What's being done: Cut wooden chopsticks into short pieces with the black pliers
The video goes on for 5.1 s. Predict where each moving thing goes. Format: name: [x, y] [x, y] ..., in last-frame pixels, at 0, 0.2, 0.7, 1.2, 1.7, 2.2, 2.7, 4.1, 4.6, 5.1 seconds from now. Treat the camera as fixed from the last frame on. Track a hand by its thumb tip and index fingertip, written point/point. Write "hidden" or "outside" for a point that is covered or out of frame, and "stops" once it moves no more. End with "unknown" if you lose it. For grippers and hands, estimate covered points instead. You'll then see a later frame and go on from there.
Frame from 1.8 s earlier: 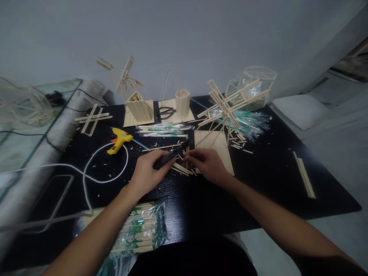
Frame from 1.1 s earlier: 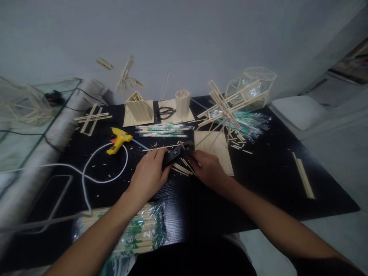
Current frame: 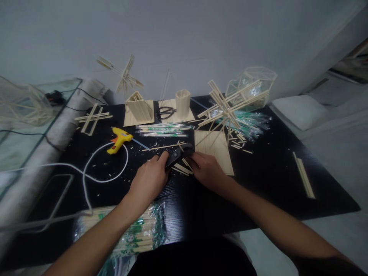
black pliers: [176, 155] [176, 155] [168, 151] [170, 152] [170, 154] [173, 155] [173, 155] [174, 157] stops
left hand: [164, 167]/[166, 162] [160, 167]/[165, 162] [159, 159]/[157, 156] [171, 158]/[162, 157] [171, 156]/[161, 166] [172, 157]/[162, 165] [174, 158]/[162, 166] [175, 159]/[160, 169] [174, 159]/[161, 168] [174, 160]/[166, 169]
right hand: [188, 158]/[185, 160] [188, 159]/[184, 161] [187, 154]/[186, 154] [185, 160]/[187, 162] [187, 154]/[185, 160] [183, 159]/[182, 163] [182, 159]/[181, 164] [182, 160]/[185, 171] [183, 160]/[189, 172] [186, 164]/[187, 173]

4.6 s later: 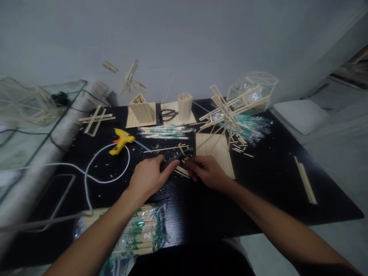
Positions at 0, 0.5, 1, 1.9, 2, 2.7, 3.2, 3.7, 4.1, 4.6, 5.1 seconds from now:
black pliers: [175, 159] [178, 160] [179, 165] [175, 171] [175, 171] [164, 159] [166, 160] [168, 159] [166, 150] [161, 152] [156, 140]
partly cut wooden chopstick: [185, 158] [186, 161] [187, 167] [193, 176] [193, 176] [196, 165] [202, 179] [256, 160] hidden hidden hidden
left hand: [175, 161]/[162, 170] [175, 162]/[167, 171] [176, 168]/[177, 171] [183, 172]/[165, 178] [183, 172]/[164, 178] [172, 158]/[156, 168] [173, 158]/[160, 169] [172, 157]/[161, 170] [168, 155]/[159, 161] [161, 156]/[160, 157] [158, 147]/[158, 152]
right hand: [185, 162]/[190, 174] [187, 167]/[188, 175] [191, 174]/[190, 184] [188, 159]/[184, 166] [188, 159]/[185, 165] [190, 151]/[190, 157] [184, 166]/[191, 170] [235, 150]/[245, 156] [233, 164]/[235, 159] [181, 163]/[184, 159] [184, 148]/[182, 149]

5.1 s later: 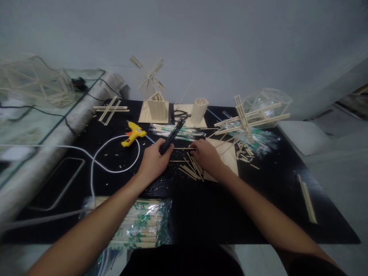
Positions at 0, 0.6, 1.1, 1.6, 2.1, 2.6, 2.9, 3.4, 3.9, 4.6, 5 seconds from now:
black pliers: [171, 138] [166, 134] [157, 130] [175, 140] [188, 152] stops
long wooden chopstick: [177, 149] [179, 150] [189, 147] [201, 144] [205, 151] stops
left hand: [172, 145]/[170, 150] [170, 142]/[167, 147] [165, 137]/[162, 142] [178, 148]/[174, 150] [186, 160]/[182, 156] [187, 161]/[181, 159] [186, 161]/[179, 162] [186, 161]/[181, 160] [186, 161]/[179, 163] [177, 164]/[175, 163] [176, 164]/[175, 163]
right hand: [193, 150]/[191, 150] [193, 149]/[192, 152] [198, 142]/[199, 143] [203, 144]/[197, 149] [199, 151]/[200, 158] [201, 152]/[201, 163] stops

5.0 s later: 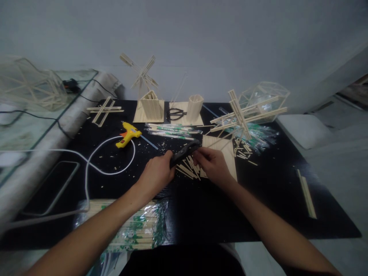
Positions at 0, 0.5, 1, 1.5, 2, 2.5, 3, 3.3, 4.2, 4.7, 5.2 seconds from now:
left hand: [172, 164]/[171, 162] [172, 164]/[170, 163] [172, 164]/[170, 162] [173, 164]/[171, 163] [173, 164]/[171, 162] [174, 162]/[174, 160] [178, 162]/[177, 160] [180, 162]/[177, 160] [174, 164]/[173, 163] stops

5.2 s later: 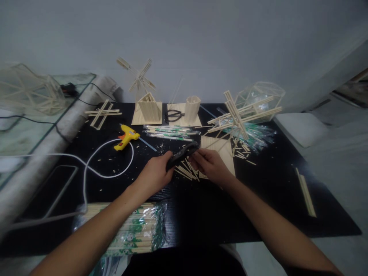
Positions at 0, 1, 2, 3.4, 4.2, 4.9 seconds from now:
black pliers: [181, 154] [180, 156] [173, 148] [177, 152] [172, 146] [145, 139]
long wooden chopstick: [196, 155] [198, 160] [205, 171] [209, 162] [192, 156] [166, 148]
left hand: [173, 166]/[172, 166] [177, 165]/[177, 167] [179, 159]/[174, 167] [183, 162]/[177, 170] [178, 156]/[175, 162] [155, 142]/[165, 145]
right hand: [191, 151]/[192, 163] [191, 151]/[191, 162] [192, 150]/[190, 159] [193, 157]/[185, 146] [194, 152]/[189, 147] [192, 147]/[196, 155]

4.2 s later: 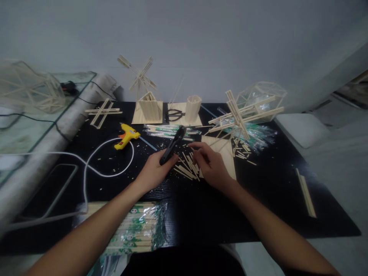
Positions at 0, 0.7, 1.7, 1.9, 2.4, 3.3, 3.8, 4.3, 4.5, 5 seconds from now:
black pliers: [173, 146] [146, 138] [136, 132] [139, 132] [150, 134] [181, 159] [183, 160] [181, 157] [182, 157] [171, 144]
long wooden chopstick: [193, 156] [167, 148] [165, 155] [167, 157] [172, 164] [188, 150] [187, 150] [190, 146] stops
short wooden chopstick piece: hidden hidden [183, 158] [183, 161] [179, 183] [187, 168] [187, 168] [187, 167] [187, 167] [193, 161]
left hand: [179, 156]/[176, 162] [156, 142]/[166, 144] [162, 140]/[156, 144] [165, 141]/[159, 145] [170, 145]/[164, 150] [187, 175]/[187, 159] [187, 176]/[188, 155] [185, 173]/[185, 156] [185, 172]/[185, 156] [170, 153]/[167, 147]
right hand: [195, 152]/[189, 147] [193, 146]/[196, 155] [186, 161]/[183, 160] [183, 164]/[179, 164] [177, 182]/[174, 177] [187, 162]/[184, 159] [186, 164]/[185, 162] [187, 161]/[186, 158] [187, 162]/[186, 159] [191, 154]/[189, 153]

